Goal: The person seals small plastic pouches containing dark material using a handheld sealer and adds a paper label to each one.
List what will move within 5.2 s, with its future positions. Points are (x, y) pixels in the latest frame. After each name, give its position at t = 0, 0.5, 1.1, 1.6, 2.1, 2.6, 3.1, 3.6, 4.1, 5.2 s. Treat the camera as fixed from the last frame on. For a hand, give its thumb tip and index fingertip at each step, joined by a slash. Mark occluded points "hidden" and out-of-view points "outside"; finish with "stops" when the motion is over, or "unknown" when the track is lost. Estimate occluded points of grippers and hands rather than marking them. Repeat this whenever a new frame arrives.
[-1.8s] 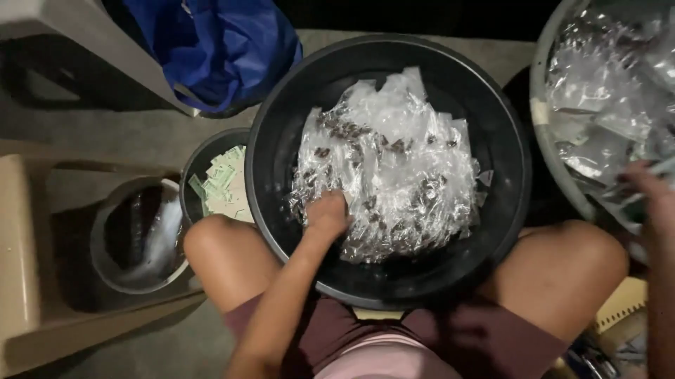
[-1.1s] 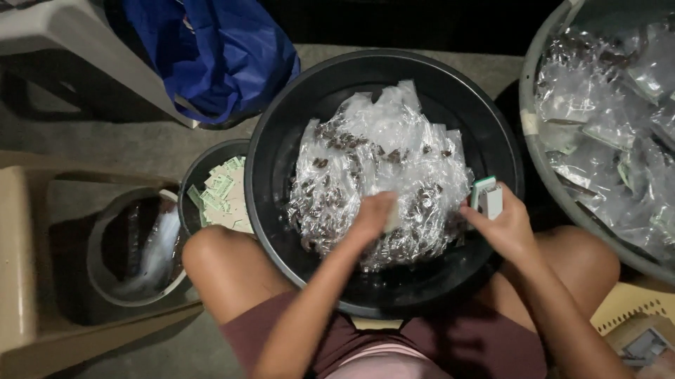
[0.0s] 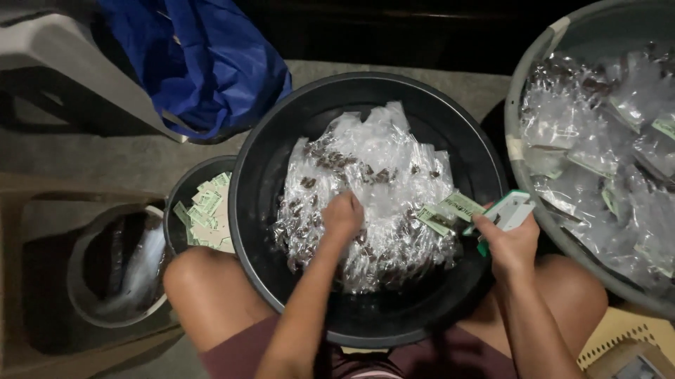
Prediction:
green and white stapler: (504, 215) (501, 215) (482, 202) (499, 221) (457, 184) (458, 185) (494, 196) (452, 198) (433, 194) (455, 192)
green paper label: (463, 206) (439, 209) (399, 200) (407, 221) (408, 231) (409, 181) (444, 189) (409, 198) (376, 191) (402, 231)
bunch of clear filled pouches: (355, 223) (361, 215) (375, 251) (395, 271) (412, 269) (391, 221) (427, 208) (404, 221) (371, 242) (412, 273)
left hand: (357, 204)/(355, 209) (369, 181)/(366, 163) (394, 229)/(351, 172) (425, 261)/(433, 239) (427, 246)/(418, 235) (412, 191)/(407, 170) (344, 209)/(339, 211) (342, 175)/(337, 169) (367, 230)/(344, 214) (403, 236)/(401, 228)
right hand: (470, 217)/(492, 205) (453, 218)/(479, 210) (429, 214)/(457, 202) (439, 234)/(471, 216) (443, 167)/(445, 188) (420, 194)/(439, 180) (451, 198)/(472, 190) (415, 207)/(440, 189) (393, 196)/(415, 180) (437, 177)/(442, 190)

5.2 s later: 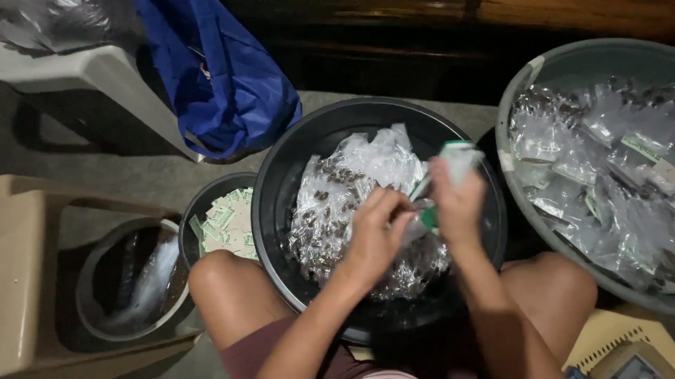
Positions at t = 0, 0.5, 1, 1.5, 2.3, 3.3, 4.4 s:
green and white stapler: (451, 172) (452, 198) (492, 172) (531, 185) (535, 185) (473, 203) (503, 198)
green paper label: (409, 208) (419, 223) (450, 162) (492, 167) (496, 167) (424, 196) (454, 203)
bunch of clear filled pouches: (418, 242) (423, 252) (434, 188) (471, 184) (472, 181) (408, 215) (441, 232)
left hand: (409, 213)/(408, 205) (419, 232)/(418, 225) (424, 174)/(427, 160) (380, 183)/(384, 183) (371, 203)/(366, 188) (414, 152)/(411, 140) (452, 227)/(460, 213)
right hand: (437, 159)/(441, 171) (435, 187)/(440, 202) (464, 185)/(474, 170) (511, 183)/(528, 175) (511, 186)/(527, 178) (438, 211)/(458, 200) (454, 210)/(479, 195)

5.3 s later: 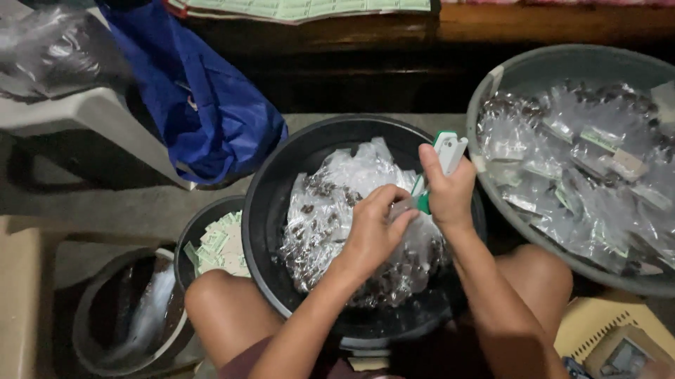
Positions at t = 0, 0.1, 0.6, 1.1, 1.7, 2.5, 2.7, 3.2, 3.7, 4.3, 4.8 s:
green and white stapler: (443, 161) (447, 161) (427, 171) (456, 195) (453, 204) (436, 213) (444, 210) (447, 218) (459, 204) (448, 180) (448, 228)
green paper label: (402, 206) (404, 205) (398, 214) (399, 212) (405, 191) (397, 210) (404, 210) (401, 217) (400, 219) (431, 201) hidden
bunch of clear filled pouches: (413, 242) (414, 243) (414, 247) (410, 244) (403, 217) (390, 232) (390, 232) (404, 244) (411, 245) (429, 246) (466, 265)
left hand: (419, 216)/(410, 203) (413, 215)/(402, 200) (411, 225)/(402, 215) (405, 216)/(399, 206) (426, 240)/(378, 178) (375, 215)/(380, 202) (375, 220)/(380, 209) (407, 229)/(380, 172) (394, 235)/(398, 223) (436, 257)/(430, 238) (451, 277)/(444, 229)
right hand: (422, 148)/(430, 169) (425, 149)/(434, 168) (407, 164)/(416, 180) (448, 174)/(437, 190) (417, 214)/(430, 205) (421, 225)/(430, 212) (423, 223)/(435, 211) (415, 232)/(427, 218) (428, 227)/(446, 212) (452, 214)/(453, 187) (462, 244)/(460, 218)

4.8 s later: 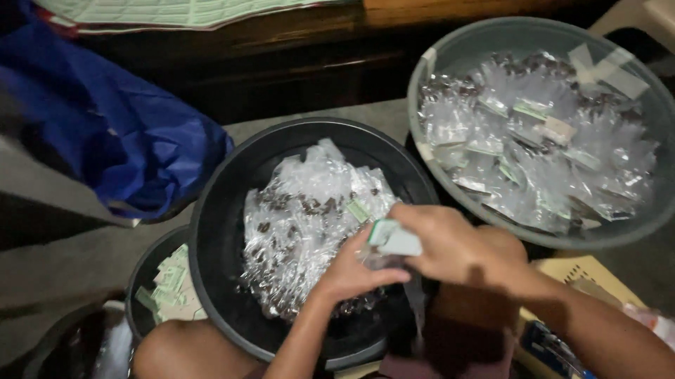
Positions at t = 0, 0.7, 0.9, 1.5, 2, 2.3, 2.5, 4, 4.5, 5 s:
green and white stapler: (392, 239) (493, 2) (462, 68) (507, 71) (449, 162) (431, 163) (411, 162) (393, 183) (400, 196) (445, 181)
green paper label: (358, 211) (358, 211) (358, 211) (358, 211) (347, 204) (340, 194) (341, 189) (362, 202) (359, 218) (361, 215)
bunch of clear filled pouches: (409, 282) (464, 39) (467, 29) (505, 73) (485, 100) stops
bunch of clear filled pouches: hidden hidden hidden hidden hidden hidden hidden (361, 189) (359, 238) (366, 249)
left hand: (404, 288)/(392, 237) (343, 281)/(344, 263) (335, 284)/(336, 272) (295, 255)/(296, 249) (340, 201)/(334, 196) (340, 201)/(334, 197) (339, 190)/(340, 186) (364, 214)/(351, 201) (356, 225)/(357, 220) (363, 223)/(348, 202)
right hand: (409, 253)/(401, 227) (506, 25)/outside (472, 73)/(474, 64) (488, 92)/(508, 69) (438, 160)/(435, 156) (410, 162)/(417, 158) (389, 176)/(401, 162) (377, 201)/(391, 181) (372, 219)/(382, 196) (396, 171)/(412, 170)

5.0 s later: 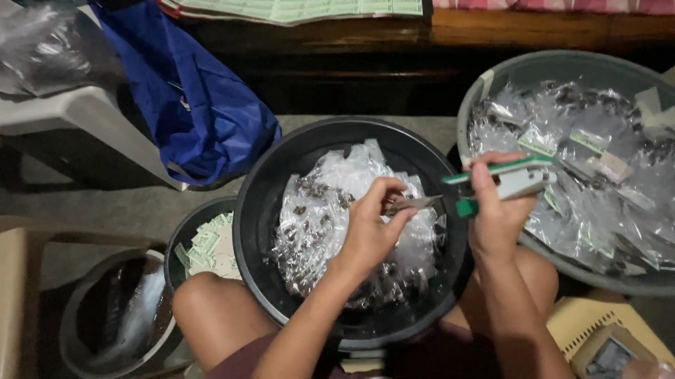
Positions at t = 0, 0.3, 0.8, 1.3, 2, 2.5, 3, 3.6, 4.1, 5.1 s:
green and white stapler: (506, 181) (443, 167) (444, 185) (458, 187) (427, 184) (442, 183) (439, 178) (430, 188) (437, 188) (480, 193)
green paper label: (415, 203) (410, 213) (402, 211) (393, 213) (398, 221) (405, 203) (404, 208) (403, 214) (403, 207) (384, 210)
bunch of clear filled pouches: (416, 234) (415, 238) (408, 236) (403, 234) (409, 246) (411, 230) (412, 236) (408, 243) (409, 238) (387, 242)
left hand: (417, 210)/(407, 188) (421, 223)/(409, 211) (411, 223)/(396, 212) (397, 225)/(385, 212) (413, 231)/(400, 220) (411, 214)/(409, 203) (420, 226)/(405, 198) (408, 223)/(406, 209) (406, 216)/(407, 203) (379, 213)/(377, 201)
right hand: (461, 165)/(475, 167) (433, 159)/(434, 172) (455, 165)/(435, 178) (470, 170)/(457, 178) (415, 166)/(417, 184) (456, 161)/(444, 176) (424, 161)/(431, 178) (416, 179)/(425, 186) (430, 170)/(429, 184) (467, 187)/(464, 177)

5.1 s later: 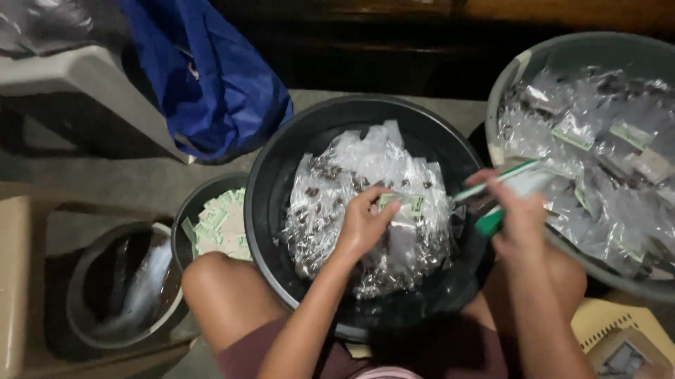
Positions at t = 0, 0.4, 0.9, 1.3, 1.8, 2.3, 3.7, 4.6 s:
green and white stapler: (509, 189) (459, 200) (494, 194) (494, 195) (464, 197) (483, 186) (455, 174) (465, 198)
green paper label: (402, 202) (414, 197) (457, 180) (450, 187) (418, 187) (425, 196) (419, 167) (423, 196)
bunch of clear filled pouches: (402, 236) (409, 224) (441, 198) (435, 205) (411, 209) (410, 218) (403, 192) (405, 204)
left hand: (395, 205)/(393, 192) (406, 201)/(404, 191) (373, 214)/(365, 216) (371, 186)/(362, 190) (397, 168)/(389, 163) (408, 198)/(409, 180) (398, 173)/(393, 156) (345, 184)/(335, 184)
right hand: (495, 182)/(492, 170) (440, 209)/(445, 196) (476, 196)/(484, 187) (464, 198)/(480, 192) (439, 199)/(449, 189) (441, 201)/(463, 190) (421, 182)/(439, 168) (433, 202)/(450, 195)

